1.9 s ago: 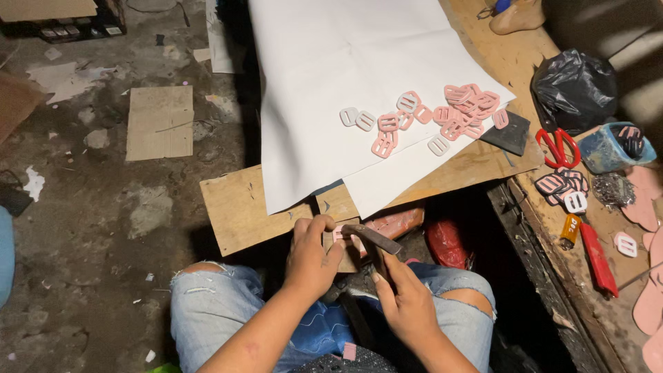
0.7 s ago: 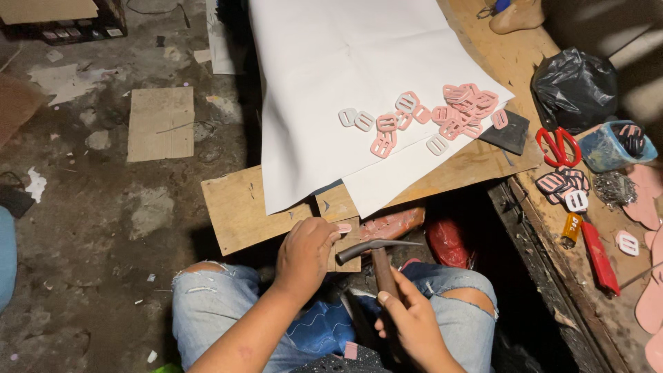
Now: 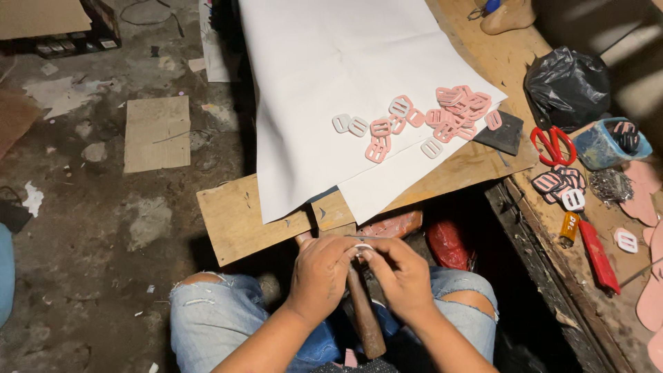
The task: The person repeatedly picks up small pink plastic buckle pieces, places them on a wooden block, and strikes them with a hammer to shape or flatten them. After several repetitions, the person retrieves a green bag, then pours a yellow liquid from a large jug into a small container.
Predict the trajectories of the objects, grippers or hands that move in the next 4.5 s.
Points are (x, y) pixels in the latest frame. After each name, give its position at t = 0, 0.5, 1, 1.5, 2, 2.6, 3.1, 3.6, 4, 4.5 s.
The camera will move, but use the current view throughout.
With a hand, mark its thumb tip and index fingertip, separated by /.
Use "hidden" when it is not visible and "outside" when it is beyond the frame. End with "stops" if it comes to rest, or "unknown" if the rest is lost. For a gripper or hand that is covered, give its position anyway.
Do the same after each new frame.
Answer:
hammer with wooden handle: (355, 285) (355, 285) (355, 285) (355, 285) (355, 285) (355, 285) (355, 285) (407, 279) (383, 280) (374, 286)
pink and white buckle piece: (362, 249) (404, 185) (441, 131) stops
pink buckle piece: (414, 118) (414, 118) (393, 174) (374, 273) (377, 285) (364, 288) (348, 263) (336, 243) (337, 247) (338, 248)
left hand: (351, 251)/(355, 245) (357, 246)/(353, 242) (356, 242)/(353, 223) (375, 279)/(374, 270) (376, 288)/(370, 284) (367, 289)/(371, 276) (338, 267)/(341, 253) (324, 241)/(323, 235) (334, 258)/(329, 240) (332, 256)/(329, 242)
right hand: (368, 255)/(366, 245) (430, 125)/(431, 112) (406, 168)/(402, 163) (376, 274)/(372, 258) (379, 286)/(371, 271) (380, 289)/(372, 272) (389, 281)/(388, 272) (393, 307)/(399, 284) (375, 301)/(385, 260) (373, 300)/(378, 277)

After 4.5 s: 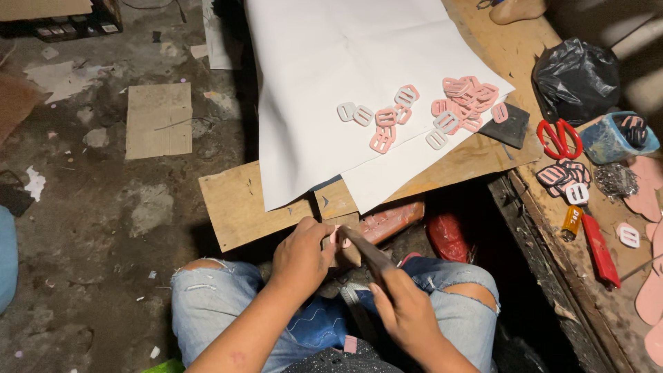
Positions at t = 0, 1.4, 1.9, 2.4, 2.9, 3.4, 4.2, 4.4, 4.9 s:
hammer with wooden handle: (379, 269) (380, 262) (366, 260) (370, 268) (382, 263) (355, 258) (357, 264) stops
pink buckle piece: (340, 237) (338, 234) (343, 240) (343, 231) (340, 235) (324, 234) (427, 127) stops
pink and white buckle piece: (405, 97) (405, 97) (405, 97) (405, 97) (405, 97) (405, 97) (405, 97) (401, 96) (343, 224)
left hand: (334, 246)/(331, 231) (342, 243)/(317, 230) (340, 241)/(315, 228) (337, 257)/(332, 223) (338, 252)/(336, 224) (316, 233)/(318, 226) (338, 235)/(341, 223) (329, 248)/(333, 238) (325, 224)/(333, 210)
right hand: (374, 290)/(379, 267) (378, 288)/(388, 254) (367, 281)/(375, 247) (374, 291)/(381, 259) (381, 286)/(389, 249) (356, 280)/(359, 261) (437, 116)/(443, 106) (405, 104)/(414, 81) (358, 220)/(354, 208)

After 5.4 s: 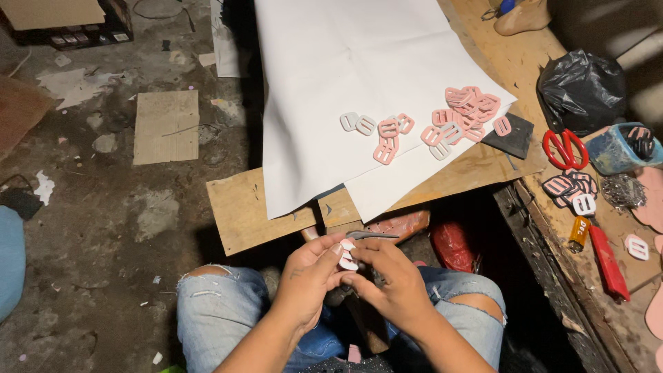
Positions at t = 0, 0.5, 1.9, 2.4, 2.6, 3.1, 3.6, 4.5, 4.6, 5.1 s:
hammer with wooden handle: (365, 276) (365, 276) (381, 273) (386, 271) (378, 264) (383, 265) (367, 265) (370, 271) (388, 271) (434, 262)
pink and white buckle piece: (347, 256) (355, 261) (343, 245) (339, 242) (339, 243) (333, 240) (310, 231) (420, 137) stops
pink and white buckle piece: hidden hidden hidden hidden hidden hidden hidden (327, 238) (331, 239) (391, 172)
left hand: (335, 246)/(347, 237) (344, 258)/(351, 260) (338, 249)/(333, 236) (333, 253)/(330, 236) (334, 254)/(329, 236) (331, 254)/(324, 237) (306, 241)/(307, 244) (318, 233)/(315, 221) (323, 234)/(322, 225) (383, 175)/(381, 168)
right hand: (352, 277)/(355, 256) (367, 259)/(359, 254) (376, 288)/(378, 261) (384, 292)/(385, 265) (380, 286)/(383, 256) (383, 280)/(388, 247) (367, 272)/(374, 245) (366, 301)/(378, 300) (381, 298)/(396, 298) (417, 282)/(421, 276)

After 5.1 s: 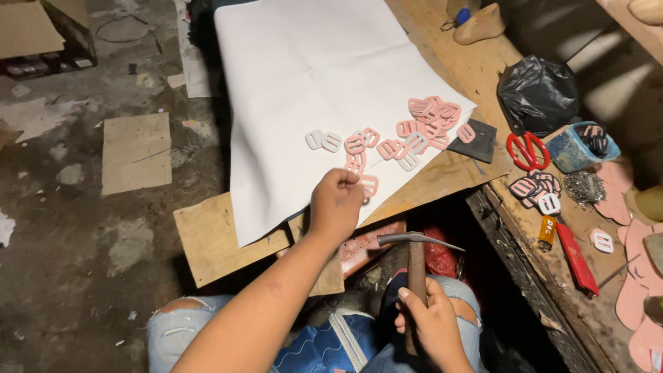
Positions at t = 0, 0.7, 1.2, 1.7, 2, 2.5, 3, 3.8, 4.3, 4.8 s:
hammer with wooden handle: (416, 271) (431, 268) (388, 293) (375, 278) (370, 283) (364, 285) (382, 296) (377, 283) (371, 287) (373, 277)
pink and white buckle piece: (366, 185) (399, 116) stops
pink buckle piece: (354, 144) (356, 144) (327, 249) (324, 251) (329, 258) (329, 255) (331, 254) (326, 256) (322, 258) (318, 256)
left hand: (359, 188)/(357, 180) (353, 149)/(350, 148) (315, 263)/(311, 256) (325, 266)/(316, 246) (322, 269)/(323, 254) (325, 263)/(300, 253) (326, 259)/(300, 249) (332, 274)/(329, 265) (327, 276)/(314, 246) (320, 271)/(318, 255)
right hand: (403, 292)/(407, 285) (414, 286)/(418, 281) (380, 319)/(387, 291) (372, 301)/(375, 268) (368, 308)/(374, 272) (365, 305)/(365, 277) (375, 311)/(379, 282) (373, 301)/(375, 278) (373, 311)/(373, 282) (374, 300)/(376, 268)

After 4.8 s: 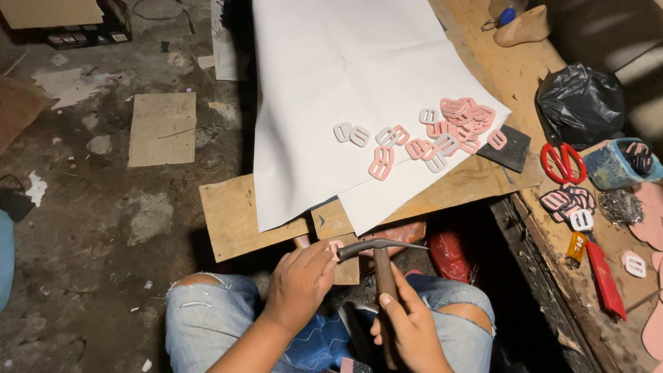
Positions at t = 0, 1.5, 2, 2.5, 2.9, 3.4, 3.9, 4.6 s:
hammer with wooden handle: (384, 276) (352, 281) stops
pink and white buckle piece: (386, 137) (384, 139) (385, 180) hidden hidden hidden hidden hidden
pink buckle piece: (378, 170) (378, 170) (378, 170) (378, 170) (378, 170) (374, 170) (367, 199) (356, 246)
left hand: (333, 264)/(332, 248) (354, 200)/(347, 199) (353, 201)/(345, 199) (354, 200)/(347, 200) (353, 201)/(346, 198) (354, 200)/(347, 198) (355, 200)/(348, 199) (349, 245)/(351, 238)
right hand: (383, 298)/(387, 267) (387, 146)/(392, 138) (396, 194)/(396, 179) (426, 142)/(430, 133) (387, 165)/(395, 157) (372, 182)/(383, 170) (394, 143)/(406, 132) (362, 247)/(359, 238)

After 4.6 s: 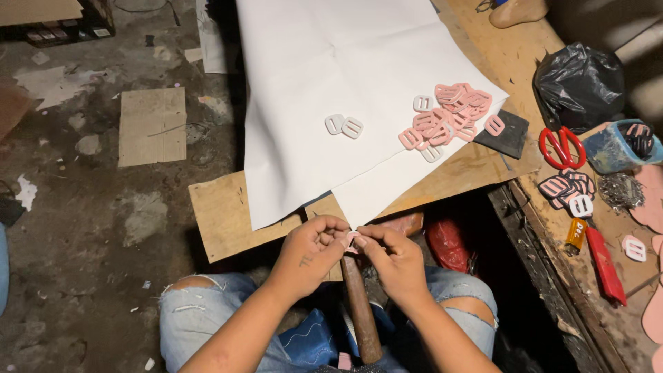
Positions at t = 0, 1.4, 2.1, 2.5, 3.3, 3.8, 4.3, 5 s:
hammer with wooden handle: (353, 282) (386, 277) (370, 281) (377, 283) (372, 268) (362, 268) (386, 276) (379, 275)
pink buckle piece: (352, 241) (339, 248) (338, 246) (338, 244) (330, 243) (338, 252) (338, 247) (315, 226)
left hand: (346, 240)/(348, 232) (332, 259)/(327, 242) (333, 245)/(325, 243) (329, 245)/(326, 247) (336, 253)/(323, 242) (342, 250)/(309, 238) (333, 263)/(327, 241) (317, 225)/(311, 229)
right hand: (359, 240)/(356, 231) (374, 287)/(373, 258) (371, 296)/(372, 274) (377, 301)/(376, 276) (369, 283)/(368, 256) (364, 289)/(364, 261) (378, 293)/(378, 260) (376, 292)/(381, 258)

